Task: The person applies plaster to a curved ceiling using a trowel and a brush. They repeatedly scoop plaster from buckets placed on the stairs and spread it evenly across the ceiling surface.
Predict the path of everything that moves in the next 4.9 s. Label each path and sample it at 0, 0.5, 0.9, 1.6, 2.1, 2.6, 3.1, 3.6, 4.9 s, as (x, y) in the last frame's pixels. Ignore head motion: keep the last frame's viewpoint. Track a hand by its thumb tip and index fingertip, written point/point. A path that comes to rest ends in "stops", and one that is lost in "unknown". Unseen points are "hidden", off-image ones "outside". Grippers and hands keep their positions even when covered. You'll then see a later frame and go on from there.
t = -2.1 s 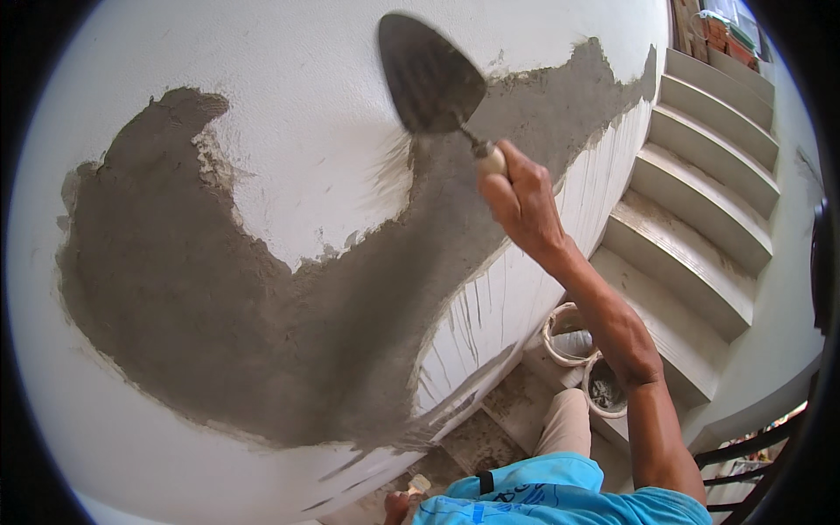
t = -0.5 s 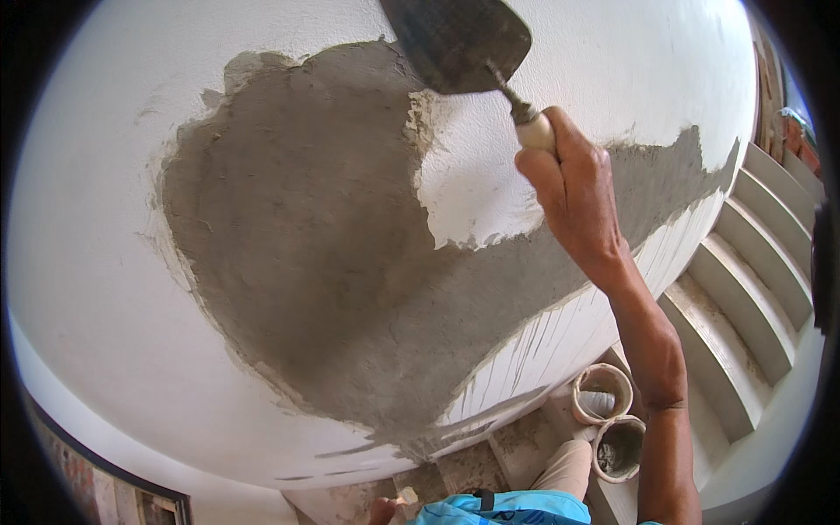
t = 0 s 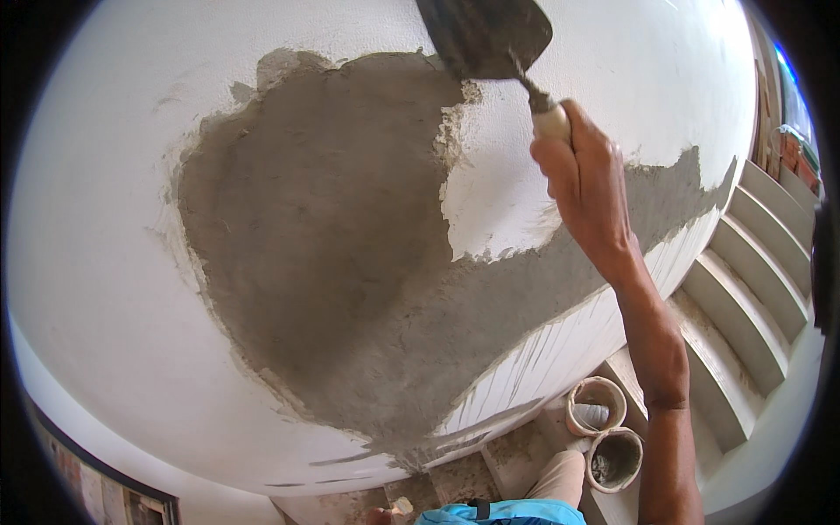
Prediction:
metal trowel with wooden handle: (499, 45) (489, 27) (491, 17) (481, 67) (484, 26) (476, 75) (489, 114) (468, 173) (377, 18)
right hand: (532, 138)/(549, 151) (530, 115)/(547, 131) (530, 112)/(545, 127) (533, 159)/(544, 171) (530, 113)/(543, 127) (531, 173)/(542, 182) (526, 220)/(540, 226) (524, 251)/(529, 251) (465, 73)/(479, 98)

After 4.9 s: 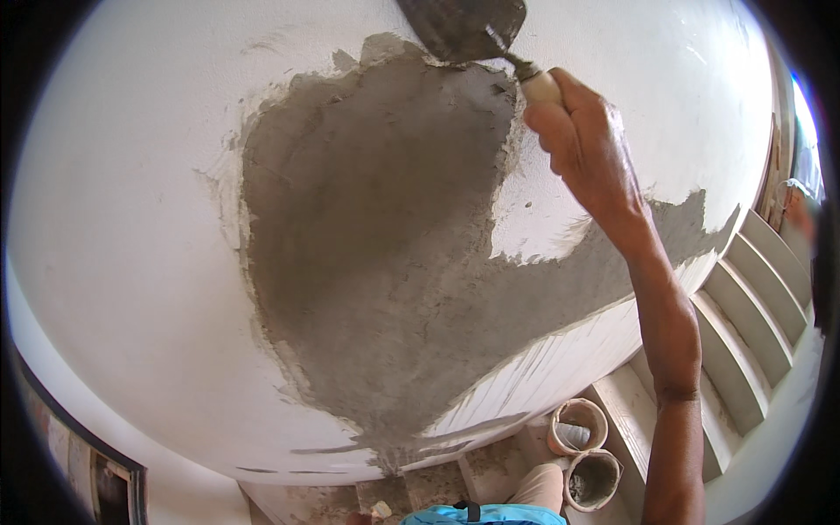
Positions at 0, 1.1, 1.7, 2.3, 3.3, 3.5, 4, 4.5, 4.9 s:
metal trowel with wooden handle: (475, 29) (389, 21) (408, 19) (306, 55) (228, 169) (431, 39) (537, 51) (494, 48) (340, 117)
right hand: (542, 97)/(545, 119) (466, 71)/(488, 82) (489, 77)/(500, 78) (421, 87)/(436, 86) (360, 200)/(376, 184) (501, 135)/(501, 131) (595, 130)/(595, 153) (558, 124)/(569, 143) (443, 196)/(460, 195)

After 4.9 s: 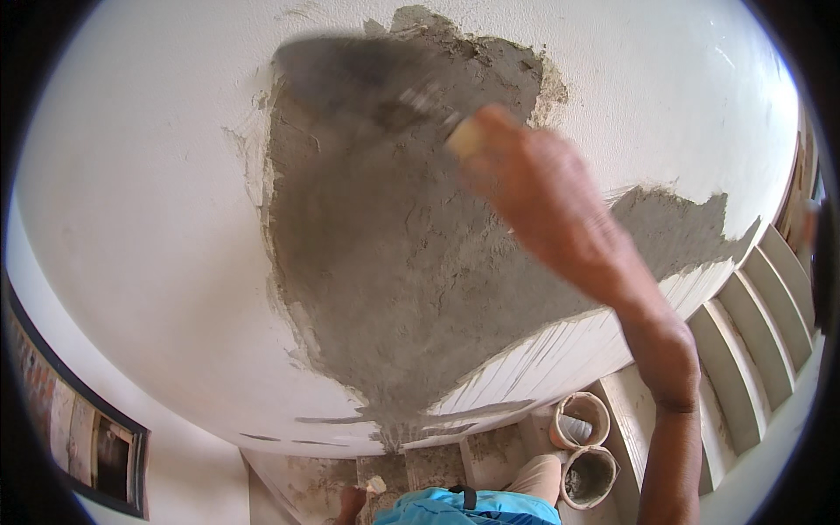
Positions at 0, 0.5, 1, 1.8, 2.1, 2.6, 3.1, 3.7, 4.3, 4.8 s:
metal trowel with wooden handle: (371, 87) (562, 39) (549, 50) (491, 35) (607, 54) (572, 76) (569, 79) (485, 56) (495, 39) (469, 62)
right hand: (468, 167)/(485, 168) (597, 123)/(599, 142) (603, 125)/(609, 146) (575, 106)/(584, 126) (652, 137)/(651, 152) (618, 168)/(621, 182) (620, 171)/(623, 186) (566, 125)/(577, 144) (569, 111)/(572, 120) (550, 123)/(566, 137)

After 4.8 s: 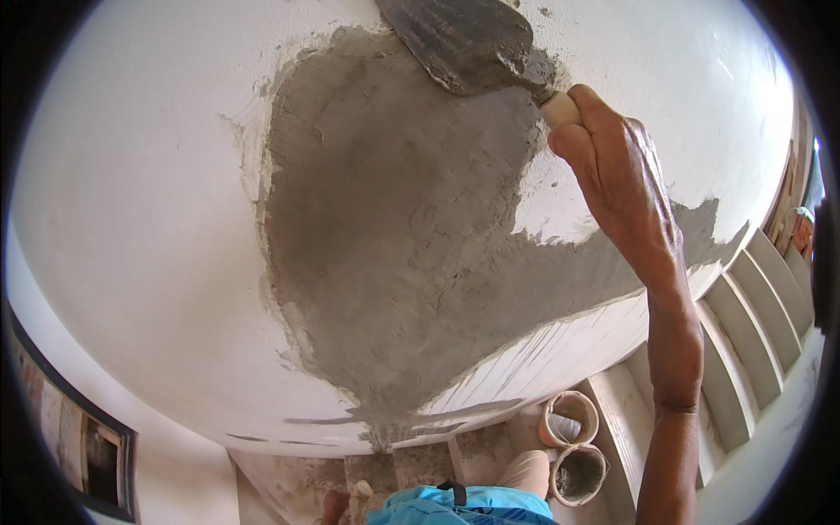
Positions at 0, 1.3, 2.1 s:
metal trowel with wooden handle: (478, 52) (492, 29) (540, 30)
right hand: (558, 119)/(571, 133) (567, 103)/(579, 108) (609, 104)/(622, 113)

